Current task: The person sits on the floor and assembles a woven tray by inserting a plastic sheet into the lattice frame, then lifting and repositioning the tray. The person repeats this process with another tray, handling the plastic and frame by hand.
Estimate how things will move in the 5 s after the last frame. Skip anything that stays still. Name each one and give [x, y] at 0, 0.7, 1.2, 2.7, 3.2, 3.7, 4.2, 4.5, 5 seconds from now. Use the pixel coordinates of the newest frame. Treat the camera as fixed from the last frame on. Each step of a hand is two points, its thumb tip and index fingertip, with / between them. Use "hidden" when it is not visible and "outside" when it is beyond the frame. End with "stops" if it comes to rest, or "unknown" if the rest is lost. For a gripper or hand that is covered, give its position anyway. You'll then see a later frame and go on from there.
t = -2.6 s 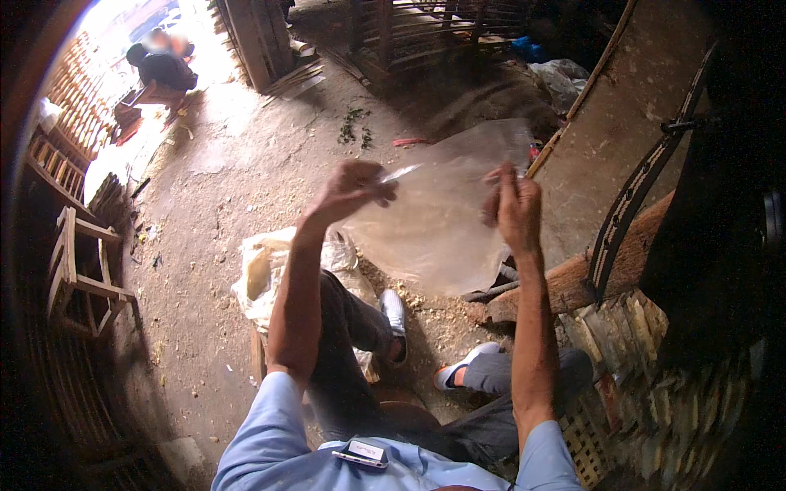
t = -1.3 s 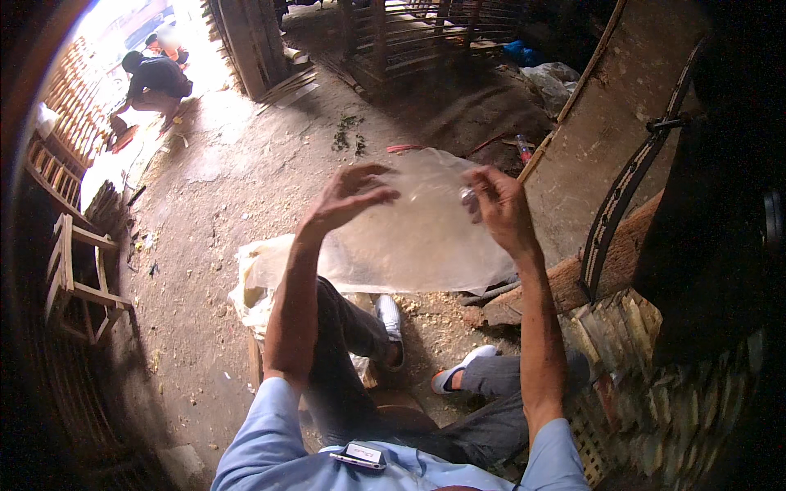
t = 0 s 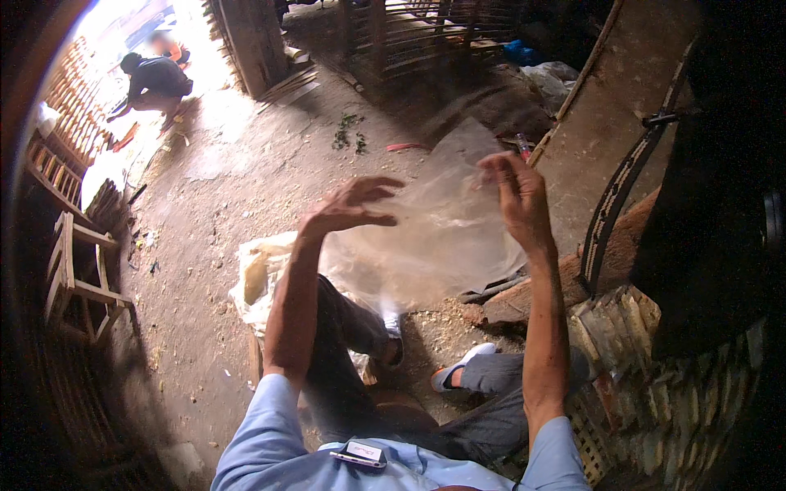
clear plastic sheet: [427, 231] [417, 229] [406, 231] [400, 228] [376, 227] [427, 253] [418, 233] [408, 223] [406, 222]
left hand: [397, 219]/[399, 192] [393, 208]/[386, 166] [358, 156]/[360, 155] [357, 153]/[358, 155] [303, 139]/[303, 139] [410, 223]/[407, 216] [369, 158]/[382, 160] [370, 157]/[378, 159] [366, 155]/[370, 160]
right hand: [498, 160]/[486, 167] [477, 166]/[474, 174] [471, 231]/[481, 229] [458, 258]/[472, 256] [467, 269]/[472, 269] [459, 218]/[461, 218] [469, 231]/[476, 228] [459, 211]/[481, 179] [458, 208]/[457, 195]

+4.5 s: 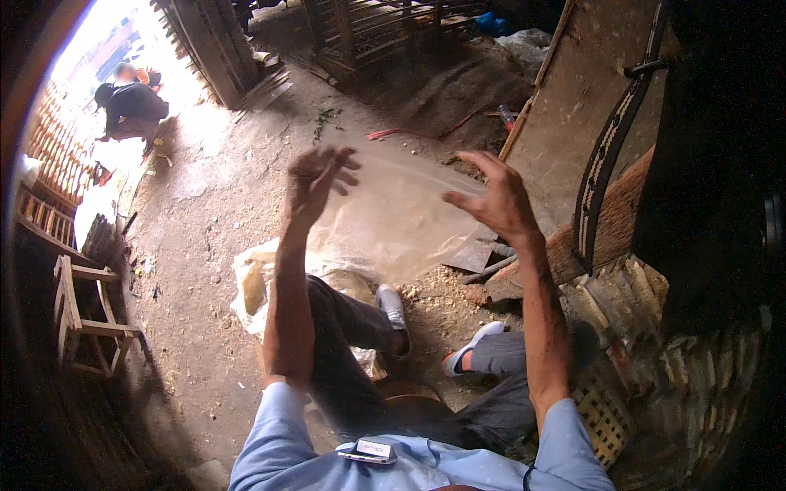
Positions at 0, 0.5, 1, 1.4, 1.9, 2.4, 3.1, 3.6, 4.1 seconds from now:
clear plastic sheet: [393, 215] [392, 213] [406, 230] [423, 242] [408, 244] [397, 242] [384, 243] [361, 235] [302, 253]
left hand: [345, 153]/[354, 153] [342, 151]/[347, 155] [401, 198]/[402, 185] [428, 184]/[420, 170] [407, 174]/[403, 158] [396, 157]/[392, 166] [363, 147]/[370, 157] [296, 165]/[305, 160] [242, 252]/[252, 254]
right hand: [444, 195]/[464, 159] [444, 192]/[442, 178] [443, 188]/[442, 176] [432, 174]/[432, 178] [416, 196]/[419, 189] [427, 208]/[432, 205] [422, 218]/[422, 207] [481, 216]/[479, 214] [422, 264]/[425, 260]

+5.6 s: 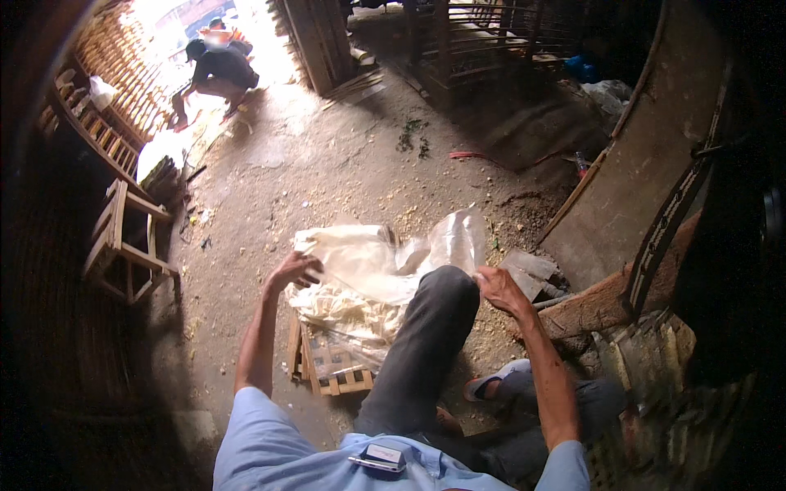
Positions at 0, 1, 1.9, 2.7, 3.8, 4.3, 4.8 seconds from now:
clear plastic sheet: [399, 255] [411, 197] [443, 225] [398, 232] [406, 225] [446, 187] [415, 206]
left hand: [293, 250]/[296, 241] [358, 163]/[357, 157] [413, 216]/[407, 205] [330, 242]/[332, 239] [356, 175]/[357, 168] [383, 179]/[383, 166] [429, 166]/[430, 139]
right hand: [465, 272]/[467, 275] [485, 158]/[480, 163] [491, 195]/[496, 188] [476, 262]/[478, 255] [478, 214]/[487, 185] [511, 172]/[498, 174] [448, 158]/[472, 127]

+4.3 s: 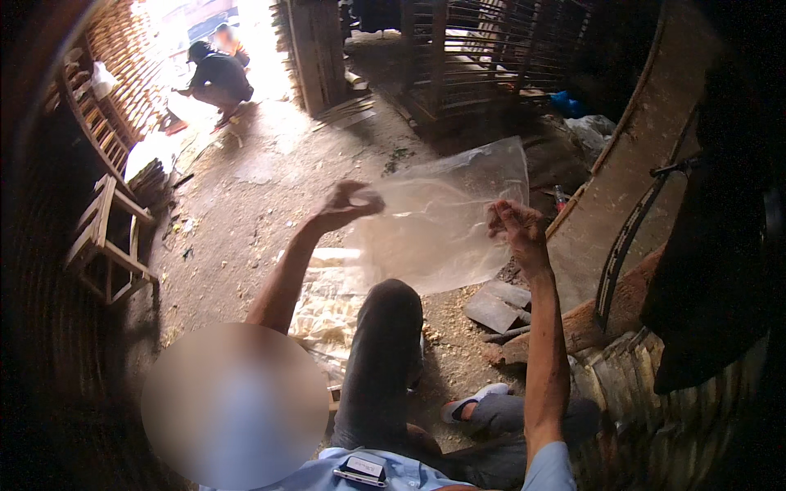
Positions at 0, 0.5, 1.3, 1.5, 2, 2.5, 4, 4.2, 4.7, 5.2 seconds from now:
clear plastic sheet: [442, 221] [414, 236] [418, 248] [446, 168] [404, 215] [403, 272] [433, 278] [419, 222] [400, 276] [400, 278]
left hand: [385, 210]/[384, 196] [431, 201]/[433, 176] [319, 217]/[315, 218] [311, 177]/[308, 172] [290, 202]/[285, 201] [318, 227]/[320, 223] [343, 237]/[345, 236] [334, 168]/[332, 165] [322, 224]/[321, 223] [327, 208]/[328, 201]
right hand: [503, 209]/[491, 211] [448, 195]/[471, 168] [507, 199]/[511, 200] [573, 214]/[586, 196] [508, 214]/[508, 208] [490, 283]/[494, 276] [491, 251]/[494, 242] [516, 216]/[519, 204] [474, 259]/[471, 250] [461, 342]/[464, 334]

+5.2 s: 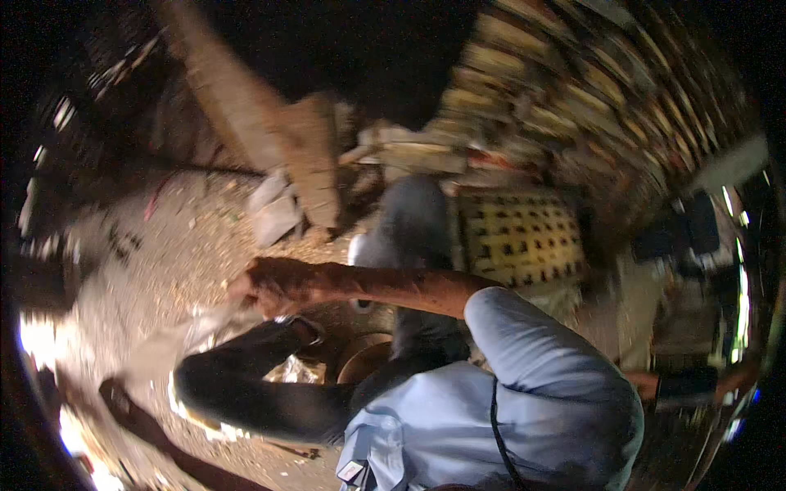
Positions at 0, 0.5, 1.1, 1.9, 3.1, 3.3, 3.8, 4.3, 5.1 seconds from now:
clear plastic sheet: [184, 338] [526, 234] [520, 176] [510, 228] [508, 241] [511, 239] [511, 248] hidden hidden
left hand: [118, 383]/[114, 376] [439, 303]/[422, 273] [483, 100]/[485, 95] [466, 287]/[468, 283] [481, 323]/[486, 309] [484, 308]/[494, 291] [279, 252]/[279, 235] [275, 277]/[231, 253] [303, 425]/[308, 436]
right hand: [256, 311]/[251, 301] [606, 212]/[606, 196] [617, 180]/[623, 173] [573, 270]/[585, 260] [565, 272]/[585, 269] [561, 271]/[582, 267] [531, 207]/[529, 202] [275, 189]/[251, 207] [286, 242]/[282, 227]

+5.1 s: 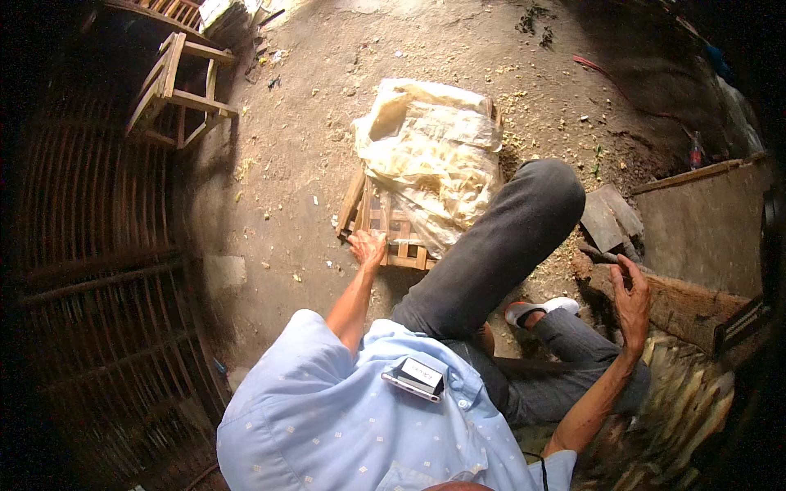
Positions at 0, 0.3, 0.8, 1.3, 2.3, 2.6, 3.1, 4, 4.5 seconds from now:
crumpled yellowish plastic sheet: [430, 160] [430, 160] [430, 160] [443, 154] [456, 159] [455, 161] [523, 63] [579, 98] [631, 110]
left hand: [382, 233]/[367, 236] [373, 244]/[358, 242] [359, 242]/[349, 235] [403, 169]/[386, 180] [402, 186]/[382, 183] [389, 176]/[385, 182] [529, 43]/[522, 37] [599, 70]/[596, 73] [560, 62]/[551, 53]
right hand: [616, 268]/[622, 256] [620, 275]/[625, 262] [617, 277]/[622, 265] [616, 280]/[621, 270] [609, 284]/[617, 272] [607, 283]/[614, 270] [610, 283]/[618, 271] [616, 255]/[639, 237] [675, 144]/[688, 145]

